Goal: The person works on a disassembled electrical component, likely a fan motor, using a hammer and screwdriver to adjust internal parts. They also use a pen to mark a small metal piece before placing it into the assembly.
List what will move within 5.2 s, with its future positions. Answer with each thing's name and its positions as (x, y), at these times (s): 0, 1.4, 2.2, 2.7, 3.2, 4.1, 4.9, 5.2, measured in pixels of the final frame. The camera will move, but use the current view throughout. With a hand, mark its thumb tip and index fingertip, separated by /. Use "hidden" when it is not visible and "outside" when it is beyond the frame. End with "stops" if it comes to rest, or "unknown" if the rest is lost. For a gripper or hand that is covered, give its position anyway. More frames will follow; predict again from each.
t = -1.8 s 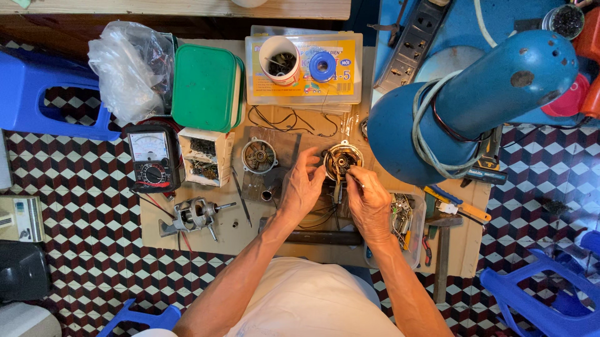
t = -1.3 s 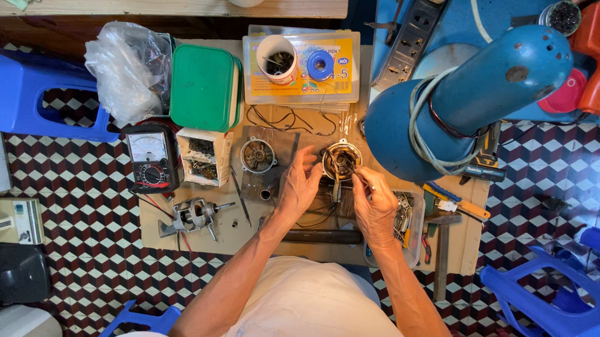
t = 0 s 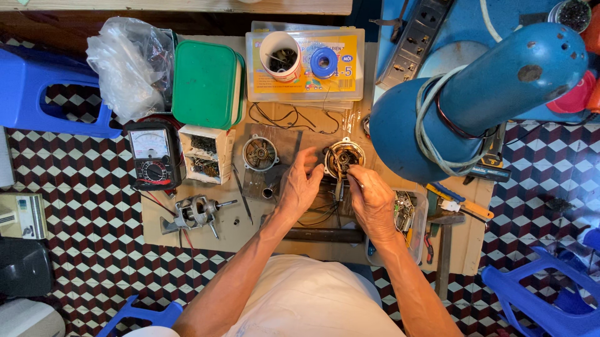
thin metal punch rod: (355, 179) (347, 181) (344, 182) (342, 178) (340, 175) (366, 170) (351, 172) (348, 173)
right hand: (350, 177)/(352, 170) (349, 184)/(344, 171) (348, 186)/(341, 172) (350, 190)/(341, 171) (348, 190)/(339, 170) (356, 168)/(359, 162) (347, 170)/(347, 163) (345, 170)/(345, 162)

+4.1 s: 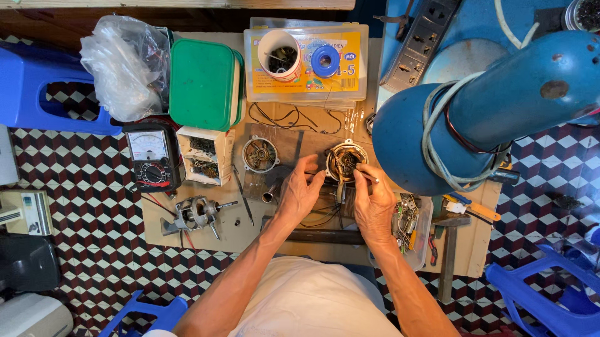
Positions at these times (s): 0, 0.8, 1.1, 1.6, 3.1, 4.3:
thin metal punch rod: (367, 175) (352, 178) (349, 179) (348, 178) (423, 182) (353, 215)
left hand: (322, 174)/(313, 156) (320, 175)/(311, 158) (320, 175)/(311, 158) (321, 174)/(311, 157) (349, 153)/(359, 127) (357, 137)/(339, 131)
right hand: (357, 173)/(360, 167) (348, 175)/(348, 169) (346, 176)/(345, 168) (343, 175)/(344, 167) (417, 178)/(429, 176) (352, 217)/(357, 210)

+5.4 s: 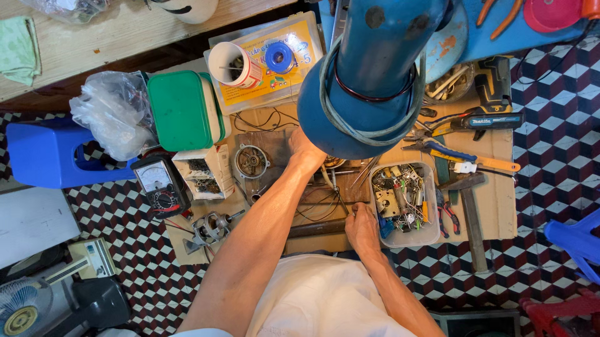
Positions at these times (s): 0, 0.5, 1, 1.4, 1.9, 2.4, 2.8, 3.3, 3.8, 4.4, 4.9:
thin metal punch rod: hidden hidden (350, 204) (364, 196) (357, 190) (361, 191) (355, 196) (283, 186) (311, 211) (311, 217) (281, 202)
round motor housing with copper windings: (332, 159) (335, 154) (333, 147) (335, 147) (335, 146) (333, 148) (323, 151) stops
left hand: (332, 125)/(320, 125) (326, 126)/(321, 128) (317, 132)/(321, 126) (317, 133)/(322, 127) (317, 137)/(321, 132) (318, 138)/(320, 131) (316, 175)/(319, 157) (300, 192)/(307, 181) (298, 208)/(306, 209) (312, 221)/(319, 212) (291, 204)/(302, 192)
right hand: (352, 214)/(356, 206) (351, 212)/(353, 203) (359, 216)/(359, 216) (369, 208)/(372, 209) (362, 201)/(366, 193) (367, 197)/(371, 190) (362, 211)/(366, 202) (348, 223)/(345, 209) (328, 214)/(315, 206) (335, 216)/(324, 217) (395, 235)/(381, 230)

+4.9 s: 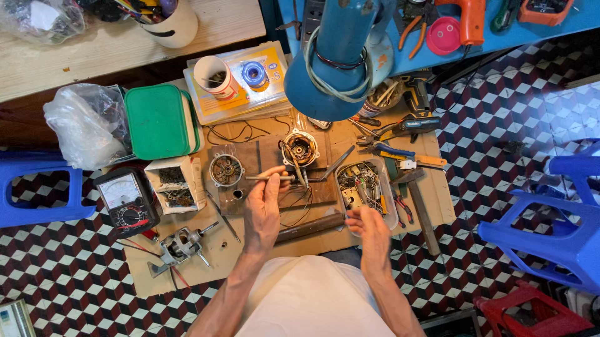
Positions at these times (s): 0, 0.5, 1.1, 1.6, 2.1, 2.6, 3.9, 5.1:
wooden-handled small hammer: (419, 203) (419, 203) (419, 203) (416, 195) (417, 195) (417, 195) (418, 195) (307, 161)
thin metal punch rod: (267, 178) (277, 154) (282, 145) (292, 144) (293, 143) (293, 143) (295, 144) (289, 149)
left hand: (276, 178)/(284, 169) (279, 154)/(281, 147) (285, 147)/(282, 139) (290, 146)/(288, 139) (292, 145)/(289, 137) (293, 145)/(290, 138) (295, 147)/(293, 140) (293, 151)/(292, 145)
right hand: (366, 210)/(354, 211) (392, 232)/(384, 235) (422, 208)/(428, 205) (412, 210)/(423, 197) (414, 208)/(424, 196) (414, 208)/(425, 197) (416, 209)/(426, 197) (314, 178)/(314, 155)

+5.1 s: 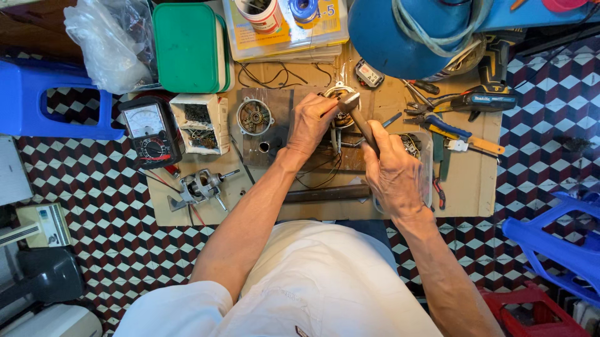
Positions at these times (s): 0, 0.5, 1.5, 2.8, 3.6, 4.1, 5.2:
wooden-handled small hammer: (362, 124) (363, 120) (360, 114) (355, 119) (406, 172) (400, 170) (422, 184)
thin metal punch rod: (337, 105) (340, 107) (340, 105) hidden (313, 107) hidden hidden
round motor housing with copper windings: (341, 107) (341, 107) (341, 107) (341, 107) (341, 107) (341, 107) (355, 107)
left hand: (340, 109)/(342, 101) (340, 109)/(340, 104) (339, 108)/(333, 109) (339, 109)/(336, 106) (320, 109)/(321, 100) (322, 167)/(316, 158) (342, 113)/(342, 95)
right hand: (365, 146)/(372, 119) (366, 143)/(374, 118) (365, 139)/(372, 113) (357, 139)/(364, 114) (402, 184)/(411, 170) (390, 172)/(401, 161) (357, 114)/(361, 99)

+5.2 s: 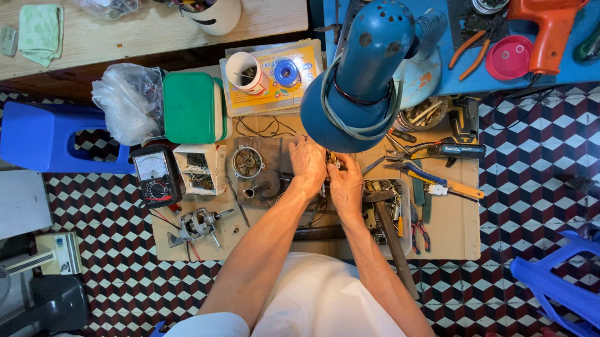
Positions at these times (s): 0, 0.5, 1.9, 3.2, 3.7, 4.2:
round motor housing with copper windings: (331, 158) (331, 159) (305, 157) stops
left hand: (321, 162)/(320, 147) (319, 153)/(323, 143) (317, 156)/(331, 148) (325, 156)/(333, 148) (320, 154)/(328, 146) (323, 152)/(334, 144)
right hand: (330, 165)/(334, 153) (327, 164)/(334, 151) (331, 158)/(331, 145) (341, 144)/(336, 143) (337, 152)/(333, 146) (338, 153)/(337, 144)

